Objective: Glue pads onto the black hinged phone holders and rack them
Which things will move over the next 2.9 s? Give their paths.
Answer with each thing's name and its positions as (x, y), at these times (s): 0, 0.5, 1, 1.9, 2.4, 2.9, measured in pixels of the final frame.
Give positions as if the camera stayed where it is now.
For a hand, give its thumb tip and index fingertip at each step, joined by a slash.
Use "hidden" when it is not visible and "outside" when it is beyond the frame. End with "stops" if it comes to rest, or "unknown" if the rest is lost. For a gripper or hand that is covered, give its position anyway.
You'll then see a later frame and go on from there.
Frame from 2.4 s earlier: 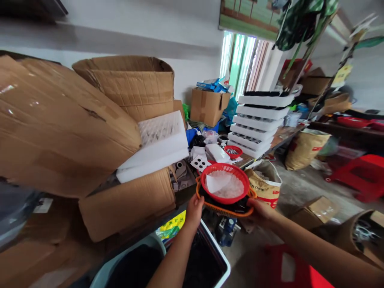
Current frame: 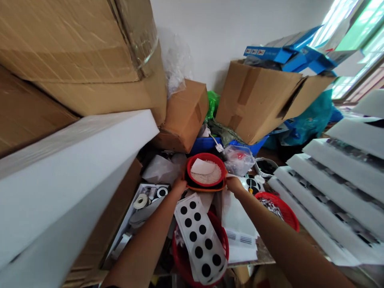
red plastic basket of white pieces: (206, 170) (204, 173) (281, 200) (296, 225) (311, 250) (311, 250)
orange basket of black parts: (205, 186) (201, 189) (205, 176) stops
left hand: (190, 181)/(189, 174) (190, 186)/(190, 177) (260, 195)/(261, 193) outside/(228, 270) outside unknown
right hand: (223, 181)/(221, 185) (219, 176)/(219, 174) unknown

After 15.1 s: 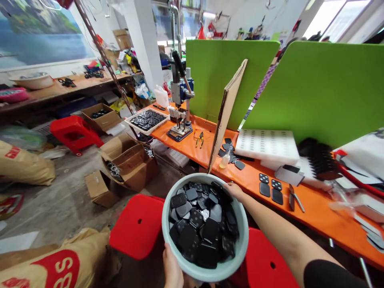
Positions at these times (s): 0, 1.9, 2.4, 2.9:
pale green basin of black plates: (205, 226) (214, 229) (214, 220) (214, 220)
left hand: (167, 242)/(172, 236) outside outside/(187, 286) outside
right hand: (223, 183)/(224, 185) (231, 205)/(228, 197) (258, 229)/(255, 219) outside

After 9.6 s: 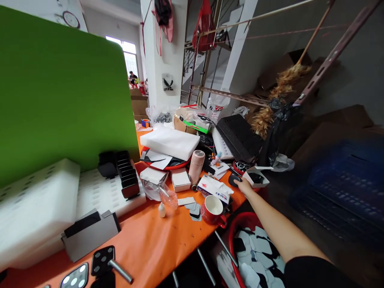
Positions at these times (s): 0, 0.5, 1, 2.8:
dark round disc: (235, 181) (238, 182) (232, 170) hidden
white and blue printed box: (215, 189) (215, 189) (215, 189) (234, 174)
right hand: (234, 180)/(234, 179) (239, 182)/(239, 182) (233, 168)/(232, 169) (249, 178)/(251, 178)

